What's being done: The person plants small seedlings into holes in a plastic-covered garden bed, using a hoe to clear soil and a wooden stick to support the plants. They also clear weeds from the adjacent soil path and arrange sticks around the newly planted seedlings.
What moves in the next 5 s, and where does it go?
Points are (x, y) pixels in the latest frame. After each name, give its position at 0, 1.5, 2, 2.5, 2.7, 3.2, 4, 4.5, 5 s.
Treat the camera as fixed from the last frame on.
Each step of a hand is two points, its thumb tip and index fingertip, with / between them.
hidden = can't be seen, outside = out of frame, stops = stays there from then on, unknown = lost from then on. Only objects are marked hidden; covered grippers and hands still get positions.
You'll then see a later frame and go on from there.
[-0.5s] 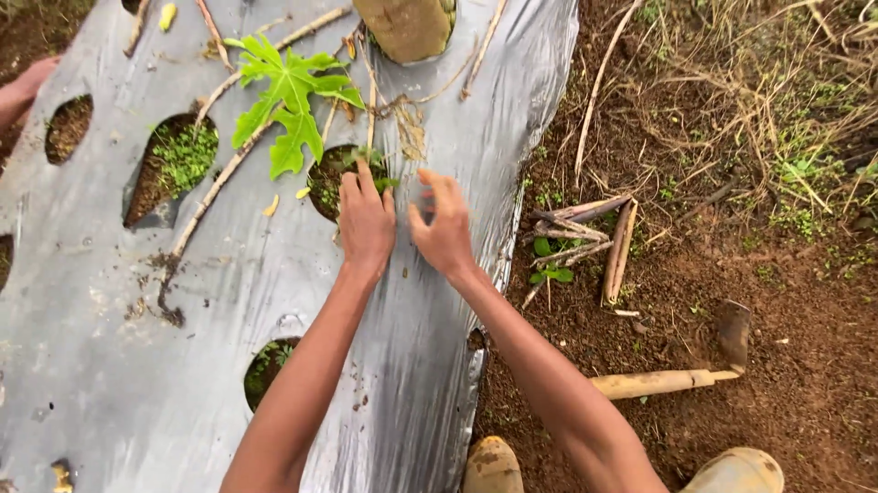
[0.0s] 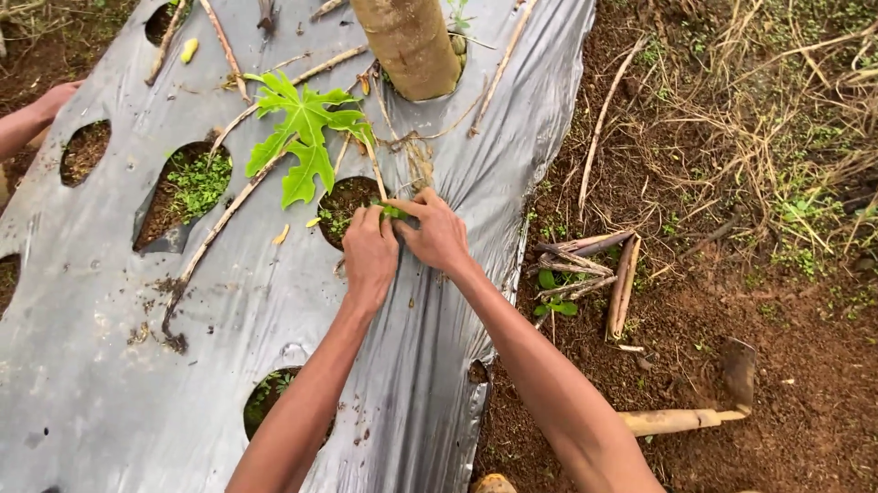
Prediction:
bunch of green weeds with a thin twig: (391, 211) (416, 234) (414, 233) (405, 230) (388, 239) (494, 255) (555, 283) stops
left hand: (386, 217)/(387, 213) (391, 265)/(386, 238) (384, 261)/(389, 246) (394, 254)/(392, 241) (407, 254)/(406, 245) (519, 270)/(494, 253) (517, 297)/(509, 277) (435, 297)/(437, 284) (363, 276)/(367, 266)
right hand: (395, 226)/(389, 204) (431, 240)/(431, 232) (430, 240)/(430, 229) (405, 265)/(412, 237) (396, 257)/(396, 241) (504, 270)/(499, 272) (572, 273)/(576, 254) (443, 289)/(442, 272) (443, 296)/(441, 270)

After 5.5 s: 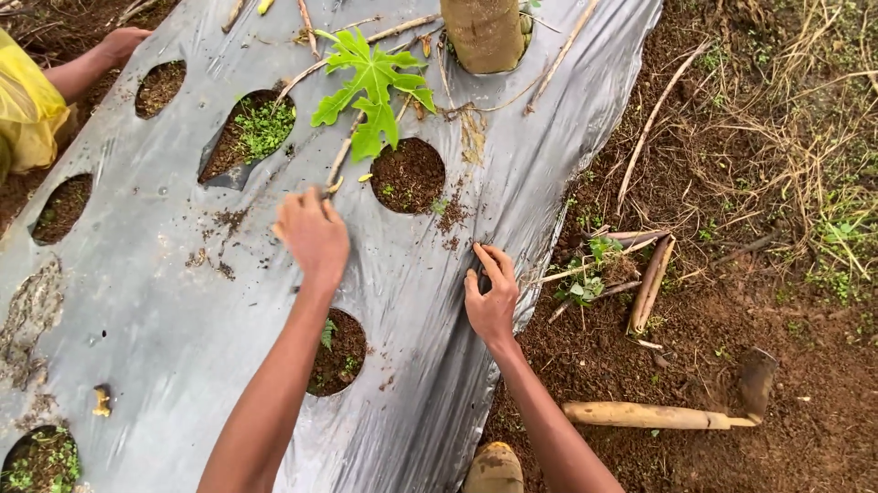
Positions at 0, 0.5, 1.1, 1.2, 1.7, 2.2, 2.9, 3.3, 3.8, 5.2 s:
long dry stalk with a dark end: (331, 185) (447, 231) (467, 266) (488, 270) (513, 293) (589, 298) (655, 374) (651, 343) (631, 334) (624, 218)
large green papaya leaf: (373, 82) (382, 104) (391, 158) (391, 158) (391, 159) (577, 242) (614, 274) (594, 251) (585, 252) (585, 252)
left hand: (330, 205)/(325, 200) (470, 286)/(480, 277) (501, 349)/(502, 348) (504, 337)/(498, 331) (385, 199)/(378, 196) (564, 259)/(556, 263) (622, 354)/(635, 332) (580, 270)/(588, 262) (651, 353)/(616, 337) (649, 341)/(682, 327)
right hand: (473, 272)/(476, 243) (498, 256)/(492, 244) (476, 288)/(470, 279) (489, 283)/(481, 275) (507, 292)/(502, 286) (589, 298)/(579, 289) (674, 348)/(679, 334) (660, 344)/(655, 326) (651, 333)/(647, 308) (671, 390)/(678, 407)

